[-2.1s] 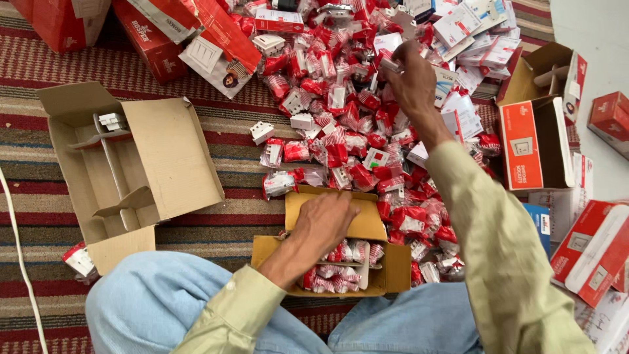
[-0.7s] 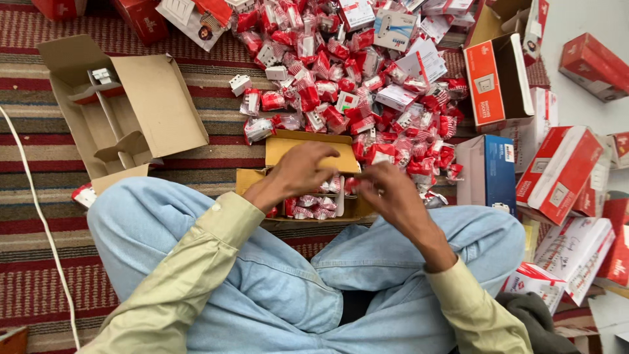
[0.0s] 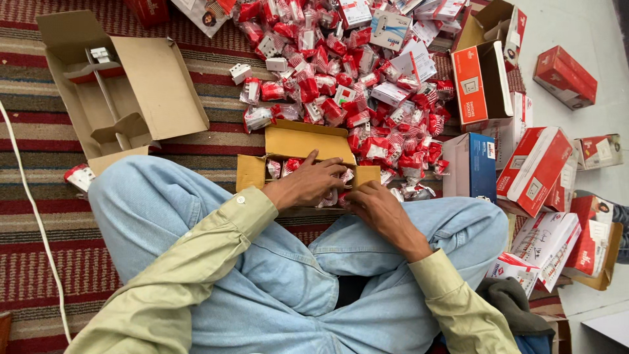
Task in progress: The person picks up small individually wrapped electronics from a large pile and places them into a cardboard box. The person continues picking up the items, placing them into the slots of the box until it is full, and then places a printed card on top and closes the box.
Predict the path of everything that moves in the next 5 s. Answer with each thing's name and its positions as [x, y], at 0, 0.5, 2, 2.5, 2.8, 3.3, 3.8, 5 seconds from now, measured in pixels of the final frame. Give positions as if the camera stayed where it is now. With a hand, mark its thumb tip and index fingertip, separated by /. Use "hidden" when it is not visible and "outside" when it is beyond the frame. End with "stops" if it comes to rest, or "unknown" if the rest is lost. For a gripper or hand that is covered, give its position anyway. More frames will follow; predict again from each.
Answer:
switch in red and clear wrapper: [344, 195] [346, 179] hidden hidden hidden hidden hidden hidden
switch in red and clear wrapper: hidden hidden hidden [319, 64] [344, 54] [337, 110] [350, 140] [346, 179]
left hand: [326, 192]/[341, 190] [327, 192]/[341, 187] [331, 185]/[343, 179] [333, 184]/[345, 176] [335, 116]/[336, 118] [333, 113]/[330, 101] [340, 135]/[342, 117] [321, 181]/[345, 181]
right hand: [349, 209]/[346, 200] [338, 223]/[347, 201] [343, 62]/[346, 42] [315, 77]/[314, 52] [347, 54]/[345, 49] [345, 119]/[344, 96] [349, 146]/[356, 133] [347, 194]/[348, 188]

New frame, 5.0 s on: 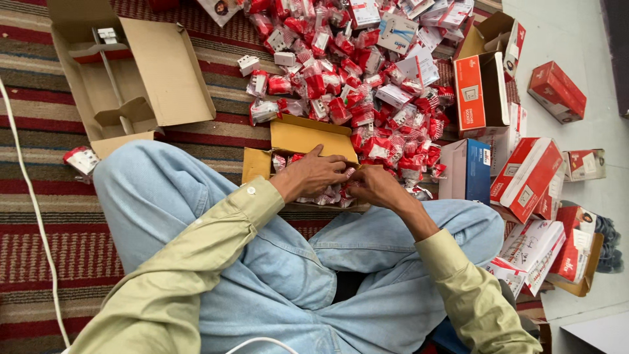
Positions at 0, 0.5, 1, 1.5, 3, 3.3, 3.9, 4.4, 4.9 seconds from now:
left hand: [324, 178]/[347, 179] [321, 182]/[346, 176] [320, 181]/[345, 177] [323, 177]/[348, 176] [337, 185]/[346, 181] [329, 188]/[343, 182] stops
right hand: [349, 192]/[349, 187] [345, 195]/[351, 180] [354, 184]/[354, 176] [350, 177]/[353, 163] [370, 67]/[369, 48] [330, 88]/[340, 76] [381, 72]/[385, 44] [367, 69]/[365, 61] [380, 74]/[373, 57]

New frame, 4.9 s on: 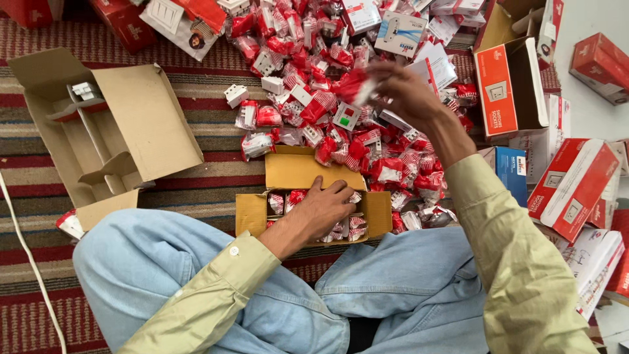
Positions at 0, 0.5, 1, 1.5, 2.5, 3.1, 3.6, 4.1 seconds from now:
switch in red and clear wrapper: hidden [355, 77] [390, 70] hidden hidden hidden hidden hidden
switch in red and clear wrapper: hidden hidden hidden [383, 168] [375, 136] hidden hidden hidden
switch in red and clear wrapper: hidden hidden hidden hidden hidden [406, 162] [360, 176] [358, 175]
left hand: [334, 218]/[348, 209] [338, 216]/[350, 210] [338, 214]/[352, 211] [336, 213]/[349, 212] [350, 183]/[350, 170] [354, 172]/[360, 163] [355, 179]/[353, 169] [348, 169]/[351, 167]
right hand: [379, 90]/[370, 72] [349, 74]/[350, 66] [406, 82]/[410, 50] [383, 181]/[386, 159] [413, 149]/[426, 127] [414, 168]/[415, 139] [361, 182]/[358, 162] [371, 171]/[361, 165]

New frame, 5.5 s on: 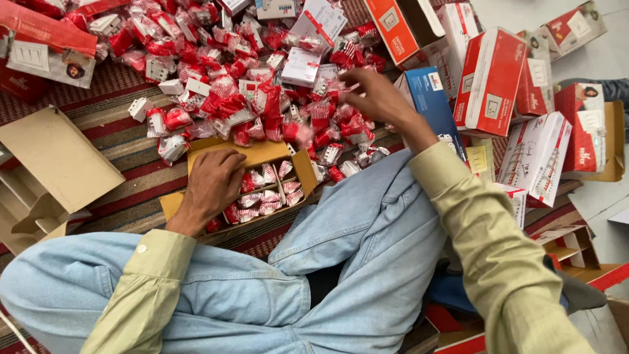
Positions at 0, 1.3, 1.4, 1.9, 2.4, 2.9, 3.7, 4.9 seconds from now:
switch in red and clear wrapper: hidden [291, 124] [271, 135] [263, 162] [261, 174] [271, 173] hidden hidden
left hand: [244, 171]/[245, 158] [231, 147]/[239, 147] [233, 145]/[240, 137] [253, 162]/[255, 158] [258, 169]/[258, 161] [265, 179]/[272, 169] [278, 188]/[279, 168] [246, 163]/[251, 156]
right hand: [337, 97]/[338, 78] [300, 134]/[288, 110] [280, 138]/[273, 119] [265, 153]/[267, 151] [324, 106]/[331, 103] [320, 117]/[324, 111] [317, 108]/[315, 77] [194, 77]/[202, 63]

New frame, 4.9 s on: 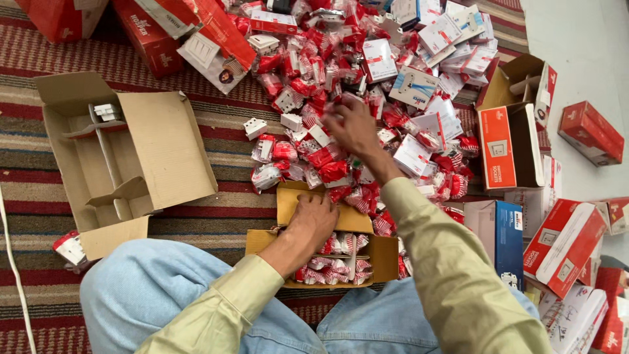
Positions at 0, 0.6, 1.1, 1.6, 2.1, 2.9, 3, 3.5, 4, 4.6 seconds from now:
switch in red and clear wrapper: hidden [351, 85] [372, 149] [395, 201] [374, 246] hidden hidden hidden hidden hidden
switch in red and clear wrapper: hidden hidden hidden hidden hidden [341, 202] [341, 202] [341, 202] [341, 202] [344, 242]
left hand: [329, 220]/[331, 213] [334, 213]/[333, 212] [347, 167]/[353, 160] [353, 214]/[363, 206] [332, 245]/[358, 245] [261, 213]/[254, 214] [267, 215]/[256, 218] [294, 244]/[261, 211] [284, 254]/[274, 213] [284, 253]/[273, 219]
right hand: [319, 123]/[328, 111] [348, 84]/[354, 82] [387, 153]/[371, 151] [392, 212]/[409, 186] [377, 247]/[379, 233] [366, 242]/[372, 237] [366, 246]/[380, 234] [366, 254]/[378, 230] [360, 250]/[385, 211] [336, 238]/[345, 228]

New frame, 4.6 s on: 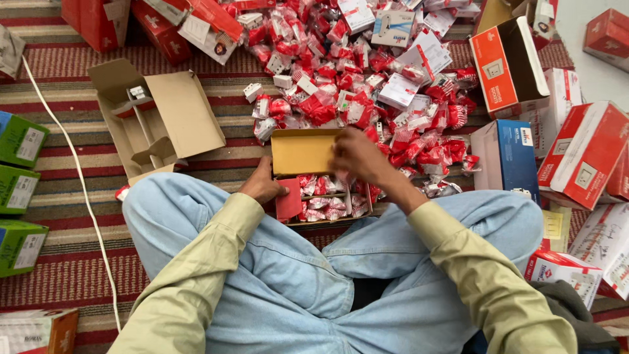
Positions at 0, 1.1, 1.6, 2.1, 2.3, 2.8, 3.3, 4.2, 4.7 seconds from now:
small red cardboard box with yellow interior: [319, 192] [319, 189] [322, 188] [327, 196] [329, 198] [328, 204] [326, 204] stops
switch in red and clear wrapper: [341, 175] [382, 125] hidden hidden hidden hidden hidden hidden hidden
left hand: [289, 191]/[278, 166] [288, 188]/[278, 165] [282, 173]/[281, 149] [276, 230]/[299, 182] [308, 219]/[296, 190] [304, 235]/[294, 194] [302, 236]/[293, 193] [308, 235]/[309, 192] [314, 229]/[318, 184]
right hand: [328, 168]/[337, 159] [380, 129]/[389, 113] [356, 188]/[369, 162] [358, 218]/[360, 179] [353, 238]/[356, 193] [357, 232]/[359, 199] [326, 179]/[326, 147] [332, 230]/[320, 184] [332, 228]/[322, 180]

